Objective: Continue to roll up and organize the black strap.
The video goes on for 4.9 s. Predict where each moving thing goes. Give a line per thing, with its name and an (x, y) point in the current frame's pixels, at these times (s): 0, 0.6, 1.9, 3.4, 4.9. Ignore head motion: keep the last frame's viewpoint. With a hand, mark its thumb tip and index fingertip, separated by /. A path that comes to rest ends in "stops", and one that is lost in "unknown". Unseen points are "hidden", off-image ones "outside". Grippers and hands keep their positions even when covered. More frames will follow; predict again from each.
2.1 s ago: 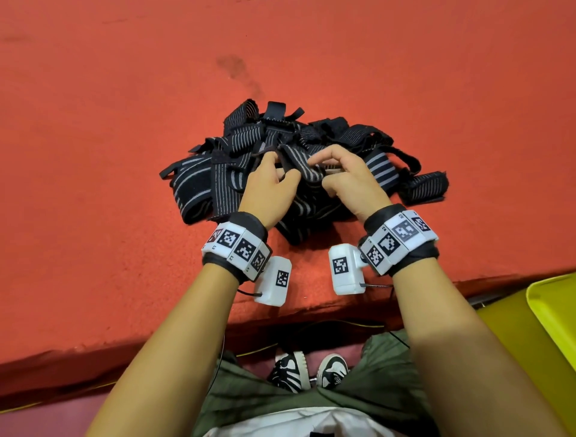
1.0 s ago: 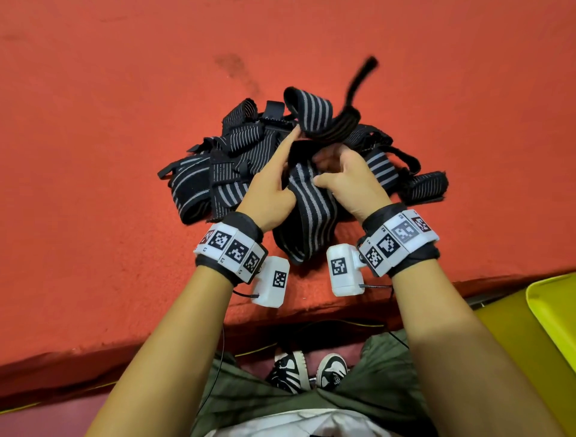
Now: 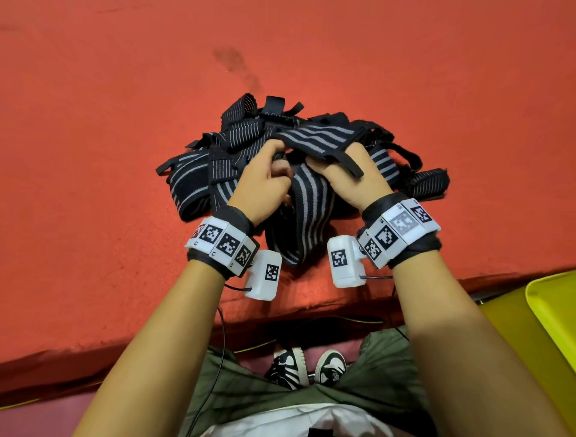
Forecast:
black strap with wide grey stripes: (310, 185) (304, 197) (301, 202) (303, 203) (306, 209)
left hand: (286, 180)/(296, 148) (272, 144)/(278, 163) (273, 174)/(294, 168) (283, 168)/(293, 154) (298, 171)/(305, 163)
right hand: (308, 157)/(309, 152) (299, 176)/(290, 159) (307, 154)/(305, 161) (304, 175)/(308, 169) (310, 167)/(307, 164)

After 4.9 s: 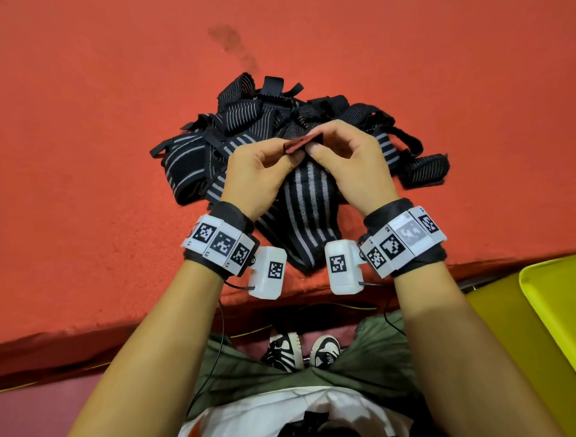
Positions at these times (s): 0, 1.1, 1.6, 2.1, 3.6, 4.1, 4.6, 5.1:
black strap with wide grey stripes: (306, 191) (303, 178) (305, 163) (289, 153) (286, 166) (279, 167) (287, 163) (290, 155)
left hand: (298, 151)/(306, 143) (282, 158)/(306, 144) (292, 151)/(288, 138) (274, 150)/(269, 133) (278, 165)/(281, 157) (269, 176)/(279, 150) (277, 167)/(273, 155) (278, 175)/(275, 145)
right hand: (311, 147)/(308, 144) (310, 158)/(320, 133) (314, 160)/(314, 135) (293, 155)/(295, 145) (301, 158)/(292, 151) (292, 155)/(280, 145) (294, 175)/(300, 156) (300, 161)/(302, 149)

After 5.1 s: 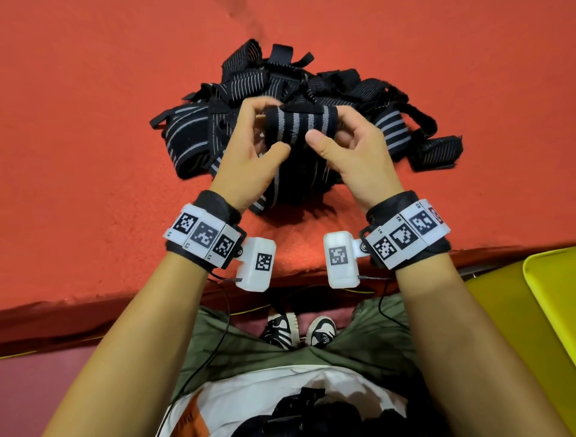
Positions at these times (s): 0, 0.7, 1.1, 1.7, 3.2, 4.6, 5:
black strap with wide grey stripes: (300, 128) (295, 135) (297, 125) (300, 135) (308, 149) (421, 168) (446, 177)
left hand: (286, 149)/(284, 117) (287, 150)/(288, 114) (282, 135)/(286, 113) (283, 155)/(293, 111) (303, 147)/(298, 129) (412, 205)/(403, 151) (438, 207)/(420, 169)
right hand: (310, 135)/(313, 122) (311, 131)/(309, 116) (307, 138)/(303, 128) (316, 124)/(305, 123) (322, 152)/(321, 132) (430, 152)/(434, 141) (459, 161)/(466, 157)

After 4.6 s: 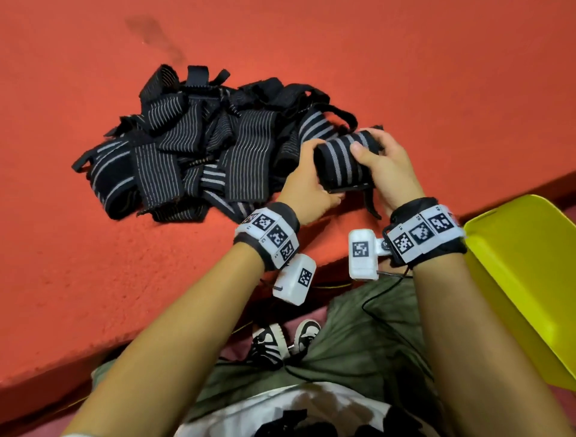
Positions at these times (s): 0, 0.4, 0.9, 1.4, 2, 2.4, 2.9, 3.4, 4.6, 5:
black strap with wide grey stripes: (344, 162) (373, 165) (367, 165) (380, 161) stops
black strap with thin pinstripes: (200, 131) (200, 131) (200, 131) (200, 131) (189, 127) (199, 154) (217, 193) (239, 189) (235, 183) (239, 175)
left hand: (344, 199)/(327, 148) (374, 193)/(351, 161) (375, 180)/(353, 153) (287, 154)/(291, 150) (204, 153)/(175, 111) (184, 159)/(189, 158) (232, 193)/(217, 194) (231, 177)/(231, 178) (211, 148)/(202, 159) (223, 150)/(209, 156)
right hand: (349, 145)/(353, 133) (381, 147)/(388, 142) (381, 153)/(376, 147) (302, 142)/(288, 140) (208, 146)/(191, 109) (217, 156)/(209, 144) (229, 190)/(227, 188) (253, 159)/(242, 138) (242, 149)/(244, 158) (251, 131)/(244, 142)

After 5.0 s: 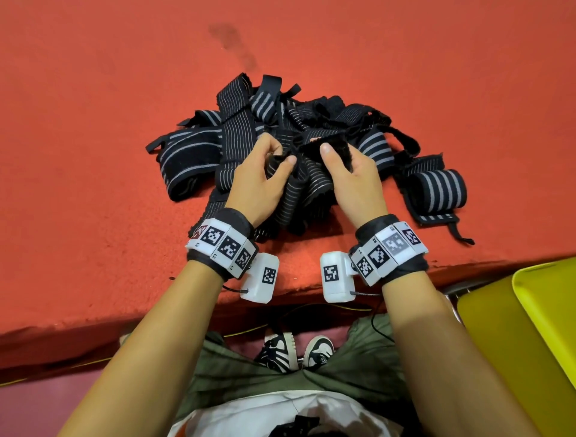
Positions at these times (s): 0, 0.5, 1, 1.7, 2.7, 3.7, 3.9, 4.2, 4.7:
black strap with thin pinstripes: (304, 182) (306, 174) (314, 194) (323, 193) (311, 182) (315, 173) (304, 174) stops
left hand: (293, 156)/(279, 160) (289, 166)/(280, 155) (296, 168)/(309, 152) (314, 186)/(323, 172) (280, 170)/(293, 161) (302, 159)/(302, 159) (288, 160)/(295, 145) (292, 144)/(297, 147) (294, 141)/(299, 143)
right hand: (323, 143)/(312, 152) (340, 145)/(329, 151) (332, 152)/(329, 152) (328, 156)/(325, 156) (323, 170)/(312, 164) (330, 139)/(314, 148) (332, 143)/(318, 149) (336, 147)/(312, 147) (331, 144)/(307, 147)

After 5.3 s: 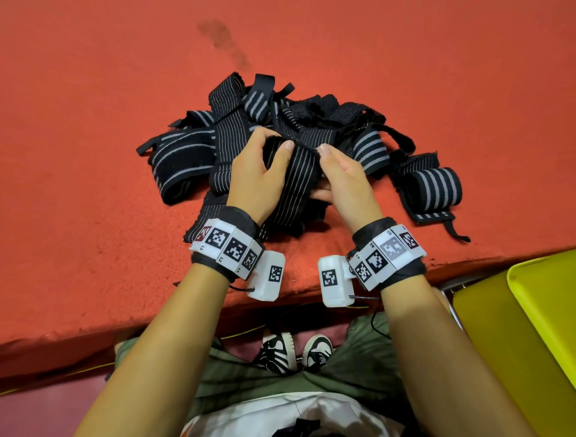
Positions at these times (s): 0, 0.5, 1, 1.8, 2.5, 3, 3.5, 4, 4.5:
black strap with thin pinstripes: (294, 178) (296, 179) (302, 181) (300, 178) (303, 171) (305, 172) (303, 162) stops
left hand: (286, 143)/(283, 147) (287, 146)/(291, 145) (291, 144)/(293, 160) (277, 156)/(299, 145) (290, 145)/(295, 146) (293, 141)/(293, 148) (290, 144)/(291, 137) (290, 146)/(292, 152) (289, 144)/(290, 130)
right hand: (320, 147)/(297, 149) (312, 153)/(302, 159) (311, 149)/(306, 158) (314, 136)/(302, 149) (316, 137)/(309, 138) (322, 145)/(308, 138) (321, 130)/(299, 149) (316, 144)/(309, 146) (318, 139)/(302, 139)

